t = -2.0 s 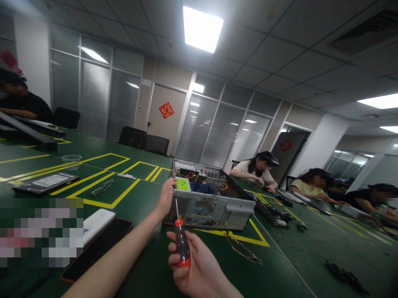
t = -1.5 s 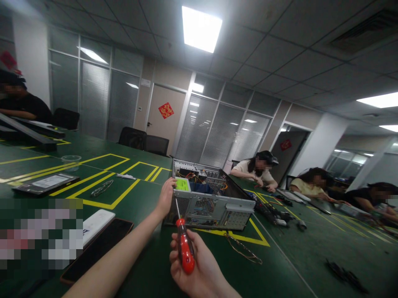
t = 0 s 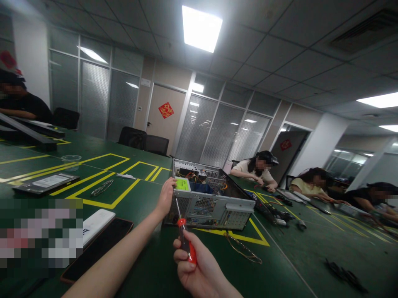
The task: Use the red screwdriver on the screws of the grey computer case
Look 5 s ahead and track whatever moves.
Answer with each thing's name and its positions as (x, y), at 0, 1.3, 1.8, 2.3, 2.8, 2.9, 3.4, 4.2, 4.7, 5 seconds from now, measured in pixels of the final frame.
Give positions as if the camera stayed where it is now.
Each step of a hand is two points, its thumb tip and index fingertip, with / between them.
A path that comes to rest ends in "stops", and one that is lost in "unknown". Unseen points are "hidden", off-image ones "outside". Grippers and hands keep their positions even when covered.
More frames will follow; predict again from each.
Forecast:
red and black screwdriver: (184, 233) (184, 235) (189, 236) (190, 233) (188, 231) (187, 230) (198, 234) (209, 232) (210, 226) (212, 229)
right hand: (182, 227)/(182, 237) (181, 226)/(181, 235) (191, 231)/(183, 235) (191, 227)/(184, 231) (187, 241)/(183, 229) (186, 238)/(183, 229) (198, 236)/(193, 241) (213, 241)/(215, 232) (210, 244)/(208, 237) (217, 240)/(219, 227)

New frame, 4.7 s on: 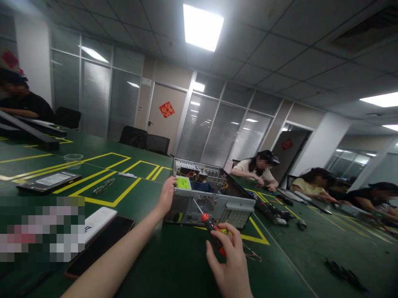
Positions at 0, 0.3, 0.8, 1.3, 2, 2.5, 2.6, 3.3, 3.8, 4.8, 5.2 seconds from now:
red and black screwdriver: (210, 224) (213, 227) (210, 228) (206, 231) (207, 232) (207, 231) (207, 231) (186, 249) (180, 249) (175, 252) (176, 252)
right hand: (211, 242)/(209, 234) (218, 238)/(219, 225) (211, 240)/(214, 228) (205, 243)/(204, 227) (210, 242)/(207, 224) (210, 242)/(207, 225) (209, 242)/(206, 229) (192, 260)/(183, 251) (184, 261)/(177, 250) (174, 274)/(167, 252) (173, 275)/(168, 252)

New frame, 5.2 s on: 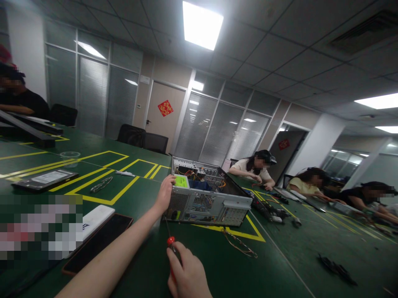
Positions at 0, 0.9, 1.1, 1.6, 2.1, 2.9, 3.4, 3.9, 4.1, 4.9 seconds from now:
red and black screwdriver: (173, 249) (173, 249) (174, 249) (174, 246) (174, 246) (176, 241) (205, 230) stops
right hand: (170, 271)/(166, 249) (171, 271)/(166, 244) (171, 271)/(169, 241) (173, 267)/(171, 239) (176, 261)/(172, 238) (181, 259)/(174, 251) (210, 243)/(204, 235) (209, 239)/(205, 232) (209, 238)/(204, 232) (205, 238)/(205, 228)

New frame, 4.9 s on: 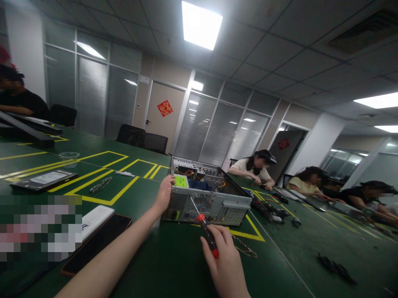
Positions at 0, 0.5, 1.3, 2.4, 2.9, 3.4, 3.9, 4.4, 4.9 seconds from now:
red and black screwdriver: (205, 228) (199, 231) (196, 234) (198, 233) (196, 233) (196, 233) (198, 232) (180, 249) (172, 257)
right hand: (204, 237)/(204, 228) (192, 244)/(200, 225) (199, 230)/(192, 240) (199, 230)/(194, 240) (197, 232)/(188, 238) (199, 233)/(189, 239) (198, 231)/(196, 246) (179, 245)/(172, 257) (173, 253)/(164, 267)

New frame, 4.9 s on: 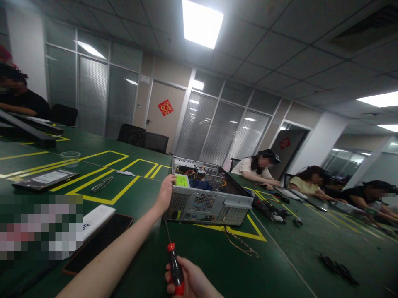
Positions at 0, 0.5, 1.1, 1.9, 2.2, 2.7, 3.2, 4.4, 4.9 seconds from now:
right hand: (173, 253)/(165, 267) (174, 249)/(167, 265) (168, 251)/(159, 261) (168, 258)/(166, 266) (168, 252)/(162, 264) (172, 253)/(168, 270) (175, 249)/(168, 264) (175, 249)/(167, 262) (177, 247)/(173, 263)

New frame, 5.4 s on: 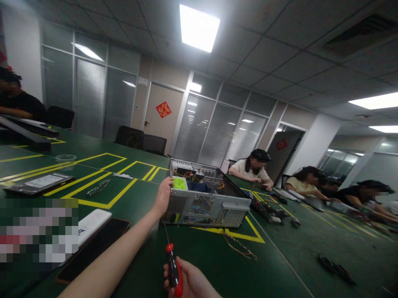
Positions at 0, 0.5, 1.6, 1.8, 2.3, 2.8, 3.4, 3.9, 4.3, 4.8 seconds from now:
red and black screwdriver: (171, 257) (175, 263) (177, 260) (177, 260) (179, 259) (174, 257) (179, 258) (178, 256) (179, 259) (176, 257)
right hand: (175, 255)/(165, 266) (167, 269)/(164, 279) (173, 260)/(170, 268) (173, 259)/(171, 267) (174, 257)/(174, 264) (171, 276)/(170, 262) (170, 268)/(172, 268) (168, 274)/(171, 267) (166, 277)/(169, 270) (175, 277)/(171, 266)

